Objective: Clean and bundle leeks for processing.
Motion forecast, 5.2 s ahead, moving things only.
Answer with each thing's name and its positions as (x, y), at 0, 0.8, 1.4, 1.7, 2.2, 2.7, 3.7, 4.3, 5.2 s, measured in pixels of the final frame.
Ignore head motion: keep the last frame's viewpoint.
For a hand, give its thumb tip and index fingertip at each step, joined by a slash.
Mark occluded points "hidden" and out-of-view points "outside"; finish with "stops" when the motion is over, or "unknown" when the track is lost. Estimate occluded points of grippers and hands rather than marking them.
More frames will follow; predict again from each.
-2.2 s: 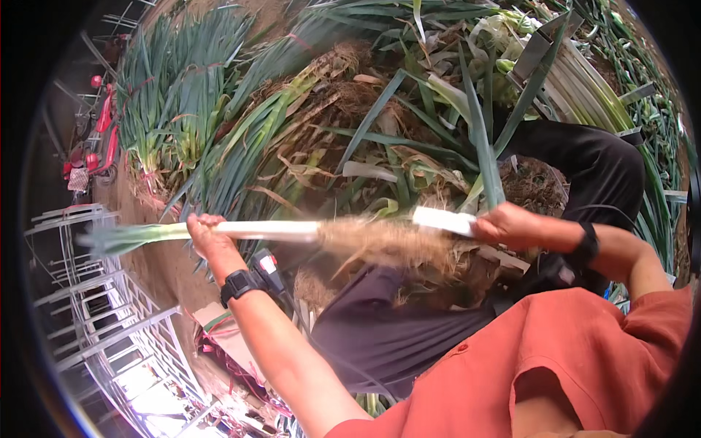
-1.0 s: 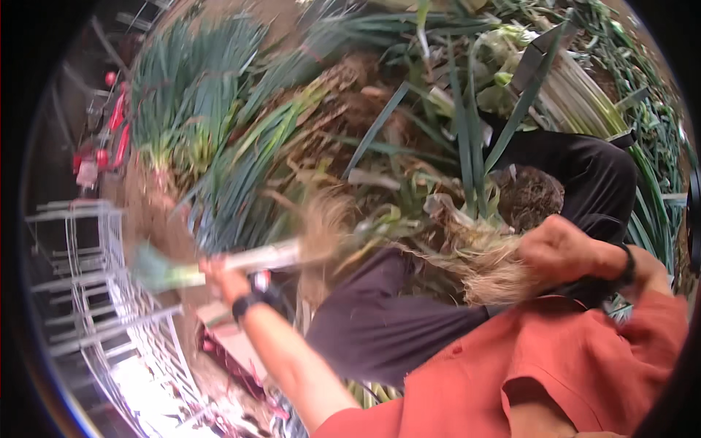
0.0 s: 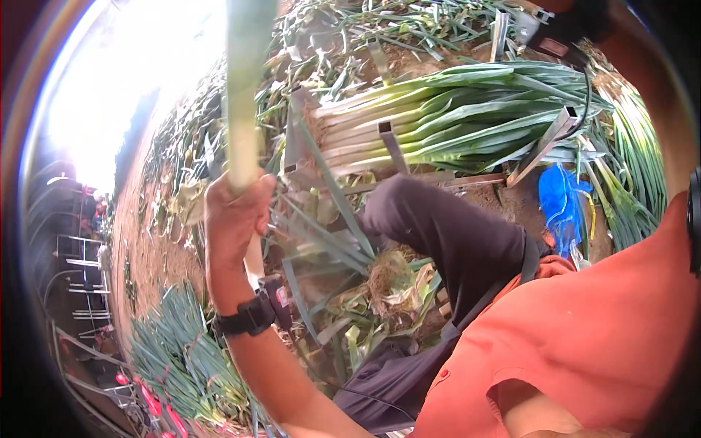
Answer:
peeled leek with long white stalk: (243, 120) (450, 38) (437, 83) (440, 86) (440, 92) (427, 91) (430, 92) (449, 35) (426, 73)
left hand: (268, 175)/(266, 180) (355, 75)/(343, 55) (355, 154)/(348, 148) (366, 124)/(354, 107) (394, 111)/(376, 94) (396, 104)/(376, 94) (345, 195)/(333, 175) (323, 293)/(315, 299) (381, 117)/(365, 105)
right hand: outside (505, 39)/(489, 28) (456, 83)/(447, 75) (454, 90)/(452, 77) (452, 96)/(454, 77) (447, 91)/(433, 70) (448, 94)/(444, 80) (479, 32)/(469, 21) (455, 69)/(440, 61)

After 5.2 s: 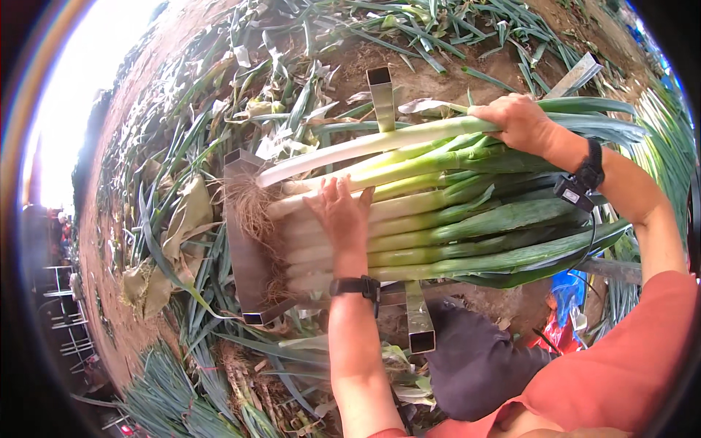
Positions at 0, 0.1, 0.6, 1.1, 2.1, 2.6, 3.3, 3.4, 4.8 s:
peeled leek with long white stalk: (449, 127) (448, 133) (450, 140) (440, 142) (429, 143) (422, 135) hidden hidden hidden
left hand: (369, 191)/(344, 173) (371, 192)/(345, 172) (362, 171)/(333, 149) (376, 181)/(341, 153) (365, 186)/(328, 161) outside outside outside outside
right hand: (495, 127)/(475, 110) (480, 135)/(463, 119) (470, 146)/(458, 127) (462, 152)/(452, 132) (454, 166)/(436, 129) (455, 19)/(452, 17) (293, 364)/(296, 323) (302, 366)/(305, 325) (262, 391)/(259, 384)

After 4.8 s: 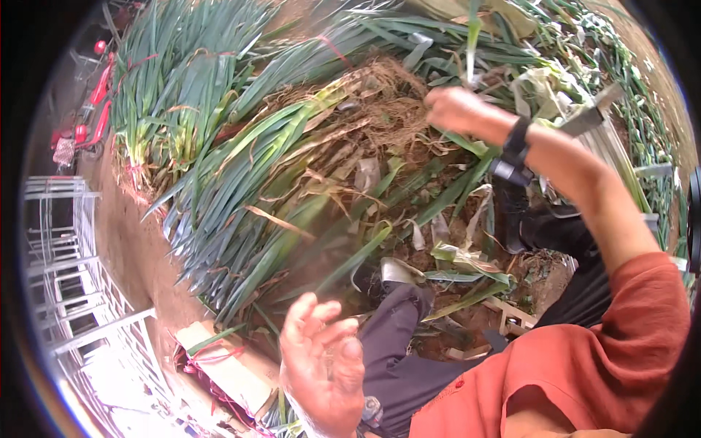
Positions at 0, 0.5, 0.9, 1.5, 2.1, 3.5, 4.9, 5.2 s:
thick leek with broad green leaves: hidden (322, 209) (329, 236) (359, 262) (431, 189) (413, 208) (349, 223) (296, 253)
stripped leek sheath with pale green leaves: hidden hidden hidden hidden hidden hidden (485, 219) (539, 234)
left hand: (354, 334)/(304, 296) (343, 331)/(317, 308) (352, 328)/(328, 306) (333, 270)/(363, 230) (448, 217)/(457, 207) (414, 193)/(402, 194) (356, 205)/(352, 207) (278, 221)/(280, 228)
right hand: (436, 113)/(437, 108) (374, 165)/(367, 156) (398, 215)/(397, 198) (501, 308)/(481, 288) (504, 243)/(493, 249) (494, 262)/(498, 243) (456, 265)/(458, 261) (537, 289)/(540, 283)

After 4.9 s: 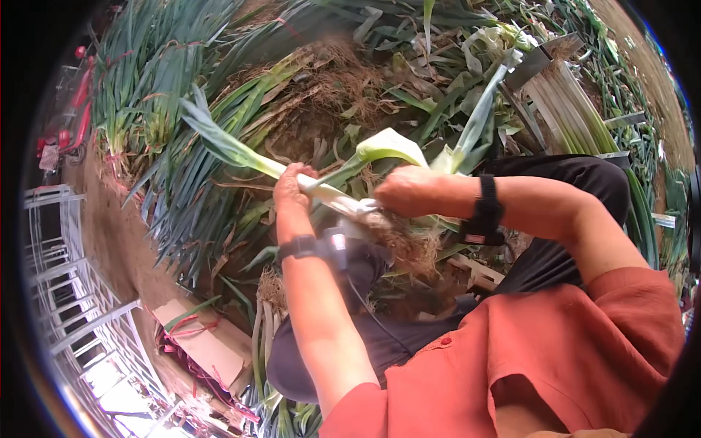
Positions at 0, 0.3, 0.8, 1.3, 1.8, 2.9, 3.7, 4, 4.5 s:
thick leek with broad green leaves: (287, 175) (231, 197) (110, 247) (124, 271) (106, 269) (123, 268) (117, 261) (116, 260) (111, 278)
stripped leek sheath with pale green leaves: (422, 159) (477, 163) (373, 10) hidden hidden hidden hidden hidden hidden
left hand: (298, 161)/(295, 164) (228, 184)/(231, 191) (107, 216)/(114, 223) (126, 226)/(125, 228) (118, 226)/(113, 230) (139, 223)/(136, 235) (131, 215)/(131, 230) (129, 220)/(127, 230) (119, 239)/(118, 243)
right hand: (396, 207)/(399, 204) (485, 222)/(488, 217) outside (309, 234)/(280, 184) (307, 264)/(286, 226) (424, 287)/(427, 274) (357, 241)/(364, 226) (357, 234)/(345, 225) (346, 221)/(344, 218)

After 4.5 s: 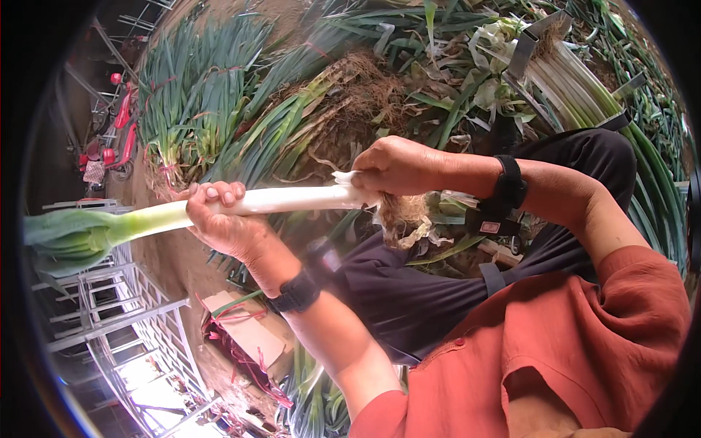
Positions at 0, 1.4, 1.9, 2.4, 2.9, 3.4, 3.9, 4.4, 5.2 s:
thick leek with broad green leaves: (186, 214) (205, 242) (211, 231) (210, 125) (426, 48) (557, 30) (650, 65) (662, 135) (632, 139)
left hand: (197, 187)/(195, 192) (193, 227)/(199, 237) (212, 203)/(217, 210) (256, 137)/(248, 133) (394, 124)/(388, 99) (345, 108)/(356, 117) (249, 131)/(263, 135) (324, 134)/(324, 129) (383, 139)/(378, 139)
right hand: (360, 185)/(362, 186) (400, 225)/(422, 236) (532, 232)/(514, 229) (419, 39)/(365, 27) outside unknown

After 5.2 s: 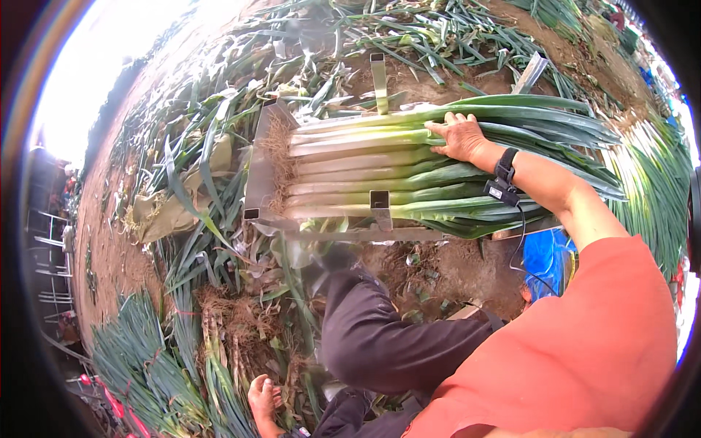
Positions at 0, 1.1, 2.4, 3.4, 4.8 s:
thick leek with broad green leaves: (433, 134) (417, 136) hidden hidden hidden
slender leek with dry brown skin: hidden hidden (280, 412) outside (277, 390)
left hand: (269, 380)/(268, 377) (276, 387)/(275, 382) outside outside/(237, 434) (270, 382)/(273, 377)
right hand: (436, 151)/(429, 125) (444, 211)/(431, 184) (290, 378)/(288, 371) outside/(313, 435) (326, 394)/(335, 385)

